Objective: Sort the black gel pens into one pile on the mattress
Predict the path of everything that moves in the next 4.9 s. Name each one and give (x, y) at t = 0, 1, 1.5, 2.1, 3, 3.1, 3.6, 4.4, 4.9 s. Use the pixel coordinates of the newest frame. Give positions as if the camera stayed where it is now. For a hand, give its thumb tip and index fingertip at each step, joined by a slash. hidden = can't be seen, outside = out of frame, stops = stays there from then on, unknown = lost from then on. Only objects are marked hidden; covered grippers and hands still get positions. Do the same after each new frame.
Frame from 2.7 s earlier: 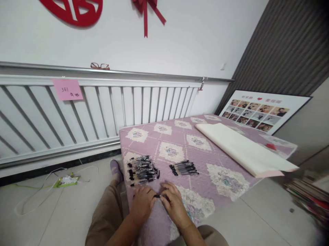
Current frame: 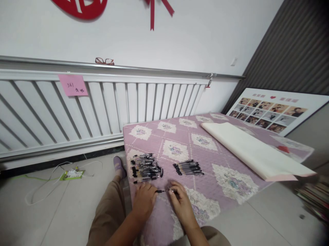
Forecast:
black gel pen: (154, 191) (148, 182) (148, 182) (148, 182) hidden hidden hidden hidden hidden
black gel pen: (192, 174) (192, 174) (192, 174) (192, 174) (192, 174) (191, 175) (176, 187) (158, 193) (157, 192)
left hand: (155, 191)/(158, 192) (149, 183)/(153, 183) (148, 182)/(152, 182) (148, 182)/(152, 177) (148, 183)/(152, 175) (148, 183)/(152, 175) (147, 182)/(151, 175) (161, 196)/(161, 190) (159, 193)/(158, 192)
right hand: (171, 190)/(169, 191) (164, 182)/(162, 180) (172, 186)/(172, 180) (166, 184)/(163, 181) (187, 178)/(187, 173) (187, 178)/(186, 173) (173, 190)/(170, 185) (168, 195)/(163, 191) (166, 190)/(164, 191)

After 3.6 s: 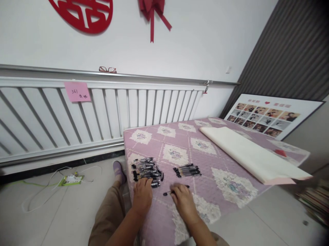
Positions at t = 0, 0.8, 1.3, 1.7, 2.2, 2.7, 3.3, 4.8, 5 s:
black gel pen: (176, 191) (159, 197) (158, 196) (157, 195) (155, 194) (157, 197) stops
left hand: (148, 186)/(152, 179) (161, 200)/(161, 194) (160, 197)/(159, 196) (159, 196)/(159, 196) (156, 195)/(157, 195) (159, 198)/(158, 198) stops
right hand: (173, 194)/(170, 189) (168, 198)/(164, 195) (166, 194)/(165, 195) (168, 195)/(166, 193) (171, 191)/(172, 186) (167, 194)/(166, 198) (167, 193)/(167, 200) (167, 193)/(167, 195) (166, 193)/(167, 200)

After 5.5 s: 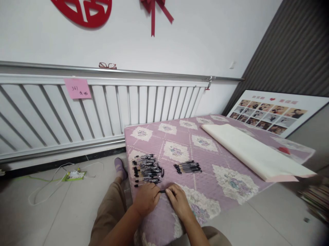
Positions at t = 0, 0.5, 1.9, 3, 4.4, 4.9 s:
black gel pen: (157, 191) (156, 191) (151, 193) (149, 192) (147, 184) hidden
left hand: (159, 193)/(158, 194) (158, 192)/(158, 193) (162, 194)/(161, 194) (160, 193)/(160, 189) (151, 188)/(152, 187) (150, 181)/(150, 182)
right hand: (167, 189)/(167, 191) (169, 190)/(168, 189) (166, 194)/(164, 189) (168, 189)/(166, 181) (163, 182)/(159, 181) (185, 180)/(184, 177)

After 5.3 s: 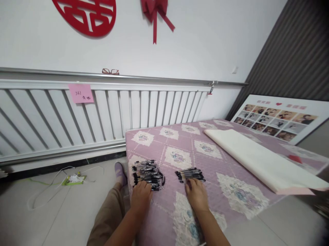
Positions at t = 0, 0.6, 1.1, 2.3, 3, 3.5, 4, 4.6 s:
black gel pen: (192, 180) (191, 187) (182, 198) (160, 199) (156, 205) stops
clear and black pen cap: hidden (204, 187) (197, 196) (196, 203) (194, 205) stops
left hand: (150, 190)/(150, 191) (153, 193)/(153, 195) (155, 199)/(157, 196) (153, 198)/(155, 200) (157, 206)/(157, 205) stops
right hand: (187, 183)/(188, 179) (183, 188)/(184, 184) (176, 198)/(173, 195) (176, 197)/(173, 197) (166, 202)/(167, 209) (166, 205)/(165, 201) (165, 201)/(166, 209) (164, 199)/(166, 206)

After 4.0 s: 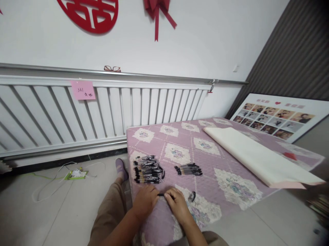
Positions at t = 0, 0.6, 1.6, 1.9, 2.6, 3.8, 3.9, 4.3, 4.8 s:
black gel pen: (156, 195) (156, 194) (155, 193) (155, 191) (151, 194) (148, 189) (149, 189) (152, 189) (151, 188)
clear and black pen cap: (193, 196) (193, 196) (193, 196) (193, 196) (193, 196) (193, 196) (193, 196) (181, 190) (179, 190)
left hand: (158, 196)/(158, 196) (157, 194)/(157, 196) (157, 192)/(157, 194) (156, 192)/(157, 192) (159, 196)/(161, 191) (158, 190)/(158, 191) (159, 189)/(159, 190) (152, 190)/(154, 186) (152, 188)/(153, 188)
right hand: (165, 192)/(166, 199) (165, 190)/(166, 197) (166, 191)/(165, 194) (169, 189)/(168, 189) (164, 194)/(163, 194) (165, 187)/(164, 184) (166, 186)/(164, 181) (181, 190)/(180, 186) (179, 191)/(175, 184)

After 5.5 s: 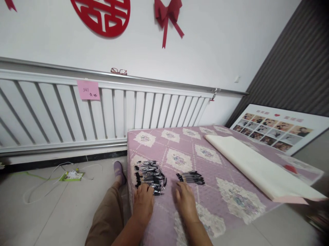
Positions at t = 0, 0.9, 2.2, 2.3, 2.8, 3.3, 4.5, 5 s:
black gel pen: (193, 182) (192, 196) (166, 208) (166, 208) (165, 204) (162, 204) stops
left hand: (151, 195)/(153, 192) (155, 196)/(157, 197) (163, 213)/(162, 209) (162, 210)/(161, 209) (160, 204)/(160, 204) (161, 206)/(160, 206) stops
right hand: (177, 189)/(175, 182) (189, 196)/(189, 191) (180, 204)/(178, 197) (182, 203)/(180, 196) (176, 202)/(173, 201) (176, 202)/(174, 201) (170, 207)/(170, 201) (170, 206)/(169, 207)

